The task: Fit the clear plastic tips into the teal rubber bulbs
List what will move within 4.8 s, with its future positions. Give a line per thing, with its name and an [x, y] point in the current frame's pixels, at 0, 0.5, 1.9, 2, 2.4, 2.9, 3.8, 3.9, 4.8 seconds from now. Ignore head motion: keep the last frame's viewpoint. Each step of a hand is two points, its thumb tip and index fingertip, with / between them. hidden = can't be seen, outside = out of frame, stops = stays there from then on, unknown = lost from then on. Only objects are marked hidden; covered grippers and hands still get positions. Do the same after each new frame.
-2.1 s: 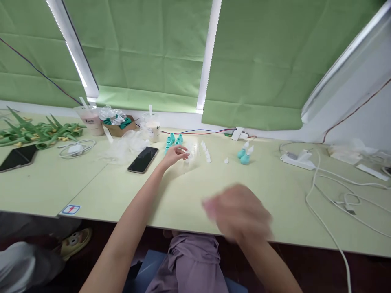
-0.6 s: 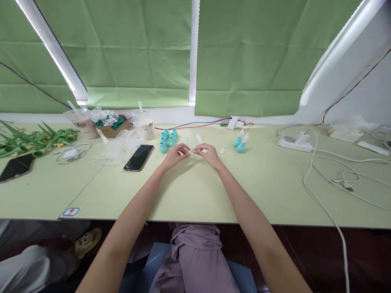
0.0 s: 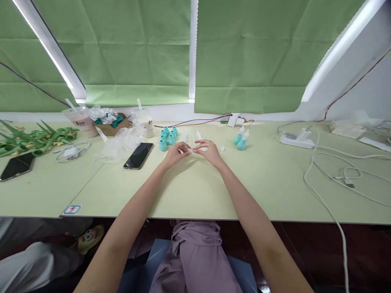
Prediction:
small white plastic cap: [222, 148] [222, 148] [222, 148] [222, 148] [222, 148] [214, 148] [196, 146] [196, 146] [196, 152]
left hand: [192, 152]/[190, 150] [193, 151]/[194, 146] [192, 146]/[194, 144] [193, 148]/[194, 145] [192, 147]/[191, 146] [188, 144]/[191, 142] [194, 148]/[196, 150] [194, 148]/[195, 150] [195, 152]/[196, 154]
right hand: [193, 150]/[193, 150] [193, 150]/[194, 148] [193, 147]/[196, 143] [192, 148]/[195, 143] [191, 149]/[192, 144] [217, 142]/[214, 138] [197, 146]/[195, 143] [196, 147]/[196, 144] [196, 152]/[196, 152]

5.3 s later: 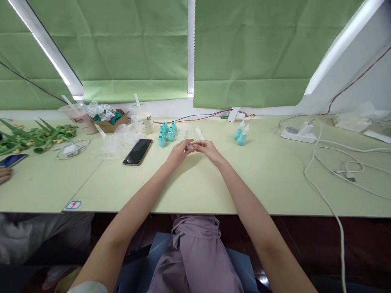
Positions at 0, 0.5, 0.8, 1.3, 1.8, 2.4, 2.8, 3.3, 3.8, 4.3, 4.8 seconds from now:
clear plastic tip: [191, 146] [200, 142] [200, 142] [200, 138] [197, 144] [194, 147] [195, 144] [191, 138] [217, 130] [225, 129] [221, 118]
teal rubber bulb: [162, 142] [161, 140] [161, 137] [184, 144] [186, 146] [187, 149] [186, 147] [188, 148] [215, 137] [222, 136] [220, 124]
left hand: [195, 149]/[195, 142] [164, 140]/[158, 136] [164, 136]/[162, 134] [192, 145]/[189, 141] [192, 147]/[190, 144] [193, 151]/[192, 146] [195, 147]/[193, 144] [186, 138]/[194, 138] [159, 132]/[166, 133] [161, 134]/[165, 136] [161, 135]/[165, 136]
right hand: [192, 145]/[192, 145] [201, 138]/[199, 140] [198, 141]/[196, 139] [197, 140]/[196, 137] [195, 144]/[193, 143] [195, 147]/[192, 146] [193, 145]/[191, 140] [183, 150]/[182, 145] [211, 137]/[213, 134] [221, 135]/[221, 135] [220, 127]/[222, 122]

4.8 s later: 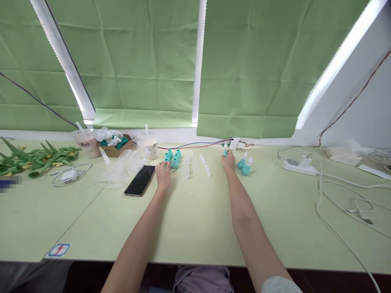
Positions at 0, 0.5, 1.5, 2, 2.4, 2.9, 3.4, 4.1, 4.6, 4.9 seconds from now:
teal bulb with white nozzle: [242, 164] [242, 164] [238, 159] stops
teal bulb with white nozzle: [246, 169] [246, 169] [244, 163] [243, 160] [243, 159] [242, 161] stops
left hand: [168, 163]/[172, 164] [170, 163]/[174, 165] [172, 164]/[174, 166] [173, 165]/[176, 167] [174, 164]/[177, 167] [174, 165]/[177, 168] [175, 165]/[178, 169] [178, 166]/[180, 169] [179, 166]/[181, 169] [189, 169]/[189, 166]

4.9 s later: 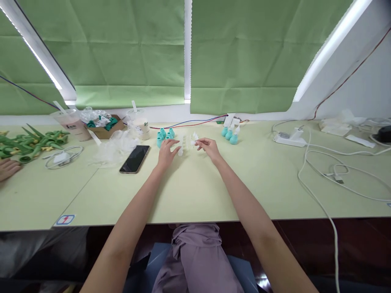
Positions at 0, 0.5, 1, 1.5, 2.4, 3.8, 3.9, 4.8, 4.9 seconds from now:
small translucent plastic cap: [180, 151] [181, 144] [180, 145] [181, 146] [190, 153] stops
left hand: [180, 146]/[180, 143] [184, 145]/[183, 142] [182, 146]/[181, 142] [184, 148]/[183, 144] [194, 155]/[191, 152] [194, 155]/[191, 154] stops
right hand: [196, 142]/[196, 143] [194, 145]/[191, 143] [194, 145]/[192, 146] [192, 145]/[192, 146] [192, 151]/[191, 152] [194, 154]/[193, 152] stops

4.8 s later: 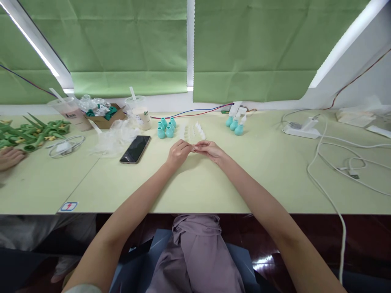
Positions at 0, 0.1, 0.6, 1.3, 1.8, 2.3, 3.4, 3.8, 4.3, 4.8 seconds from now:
small translucent plastic cap: [193, 147] [193, 146] [194, 141] hidden hidden [225, 140] stops
clear plastic tip: hidden hidden [181, 141] [181, 141] [181, 141] [179, 140] [188, 147] [189, 146] [189, 143] [190, 143]
left hand: [193, 149]/[193, 150] [193, 147]/[193, 148] [194, 143]/[194, 139] [175, 137]/[175, 136] [181, 143]/[178, 138] [180, 143]/[179, 140] [191, 145]/[193, 142] [191, 145]/[192, 142] stops
right hand: [193, 149]/[197, 145] [193, 146]/[197, 143] [196, 140]/[191, 142] [229, 140]/[225, 138] [206, 138]/[203, 136] [189, 139]/[188, 141] [191, 143]/[190, 144] [189, 146]/[189, 144] [191, 143]/[189, 138] [193, 143]/[190, 140]

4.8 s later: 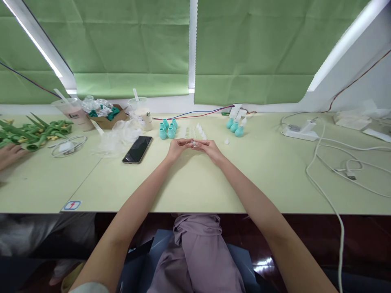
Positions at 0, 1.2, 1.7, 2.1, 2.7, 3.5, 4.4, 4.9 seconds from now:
small translucent plastic cap: [227, 142] [227, 142] [227, 142] [227, 142] [226, 141] [198, 144] [200, 147] hidden
right hand: [196, 143]/[192, 141] [194, 142]/[192, 142] [194, 143]/[193, 141] [194, 139]/[193, 139] [222, 142]/[220, 139] [196, 144]/[197, 143] [198, 147]/[199, 146] [196, 142]/[194, 141]

